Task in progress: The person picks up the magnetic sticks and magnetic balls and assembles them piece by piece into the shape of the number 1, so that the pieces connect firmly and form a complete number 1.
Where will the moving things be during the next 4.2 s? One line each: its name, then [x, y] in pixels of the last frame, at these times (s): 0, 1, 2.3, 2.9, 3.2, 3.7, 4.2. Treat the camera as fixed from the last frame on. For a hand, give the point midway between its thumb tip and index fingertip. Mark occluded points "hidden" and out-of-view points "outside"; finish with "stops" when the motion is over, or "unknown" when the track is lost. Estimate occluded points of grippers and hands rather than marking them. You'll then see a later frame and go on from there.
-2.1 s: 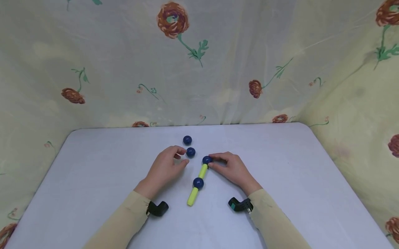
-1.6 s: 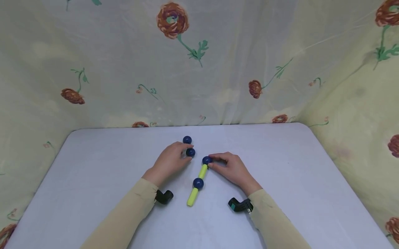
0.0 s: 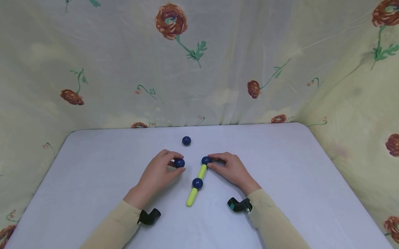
blue magnetic ball: [180, 163] [175, 191] [183, 208] stops
left hand: [189, 162] [183, 187] [191, 205] stops
right hand: [211, 158] [211, 159] [211, 159] [212, 158] [215, 159] [207, 174] [202, 179]

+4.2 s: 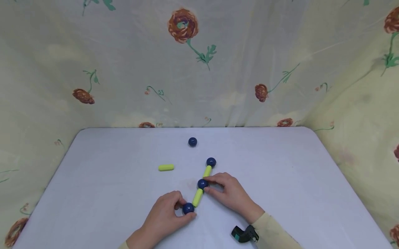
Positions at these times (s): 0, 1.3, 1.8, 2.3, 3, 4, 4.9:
chain of blue magnetic balls and yellow sticks: [203, 184] [203, 183] [202, 183] [202, 182] [203, 180] [203, 175] [206, 172]
blue magnetic ball: [188, 208] [188, 208] [189, 209] [190, 208] [191, 205] [190, 199] [193, 195]
left hand: [196, 205] [196, 205] [198, 206] [198, 205] [198, 202] [197, 196] [186, 185]
right hand: [208, 180] [208, 180] [207, 180] [207, 179] [208, 176] [208, 173] [210, 170]

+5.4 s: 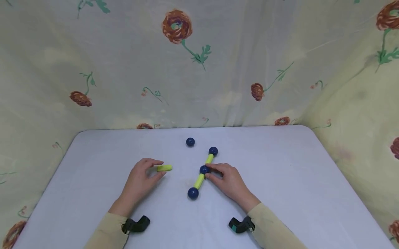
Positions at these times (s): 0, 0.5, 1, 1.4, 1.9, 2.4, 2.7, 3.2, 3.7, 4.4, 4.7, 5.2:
yellow magnetic stick: [165, 168] [164, 169] [163, 171] [163, 172] [160, 173] [163, 180] [168, 186] [174, 195] [178, 199] [183, 201] stops
left hand: [170, 166] [169, 167] [169, 169] [170, 170] [168, 171] [171, 177] [175, 183] [181, 190] [186, 194] [190, 198] stops

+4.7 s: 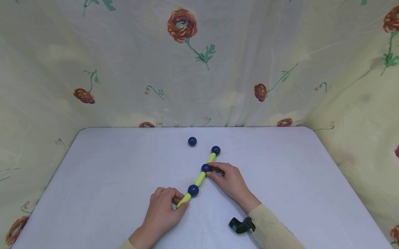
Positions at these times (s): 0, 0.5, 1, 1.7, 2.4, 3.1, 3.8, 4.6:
left hand: [191, 197] [191, 196] [191, 196] [190, 195] [190, 194] [191, 193] [179, 158] [192, 141]
right hand: [211, 166] [211, 166] [211, 166] [212, 170] [198, 184] stops

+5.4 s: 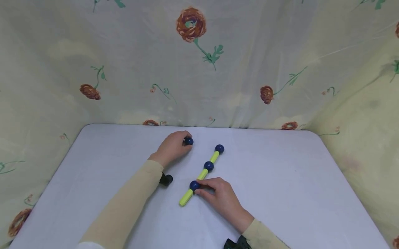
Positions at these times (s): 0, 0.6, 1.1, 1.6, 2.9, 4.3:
blue magnetic ball: [189, 141] [175, 150] [166, 172] [165, 191] [175, 207] [182, 220]
left hand: [196, 141] [183, 149] [174, 170] [174, 188] [184, 204] [191, 215]
right hand: [200, 183] [200, 183] [200, 183] [200, 182] [200, 182] [210, 165]

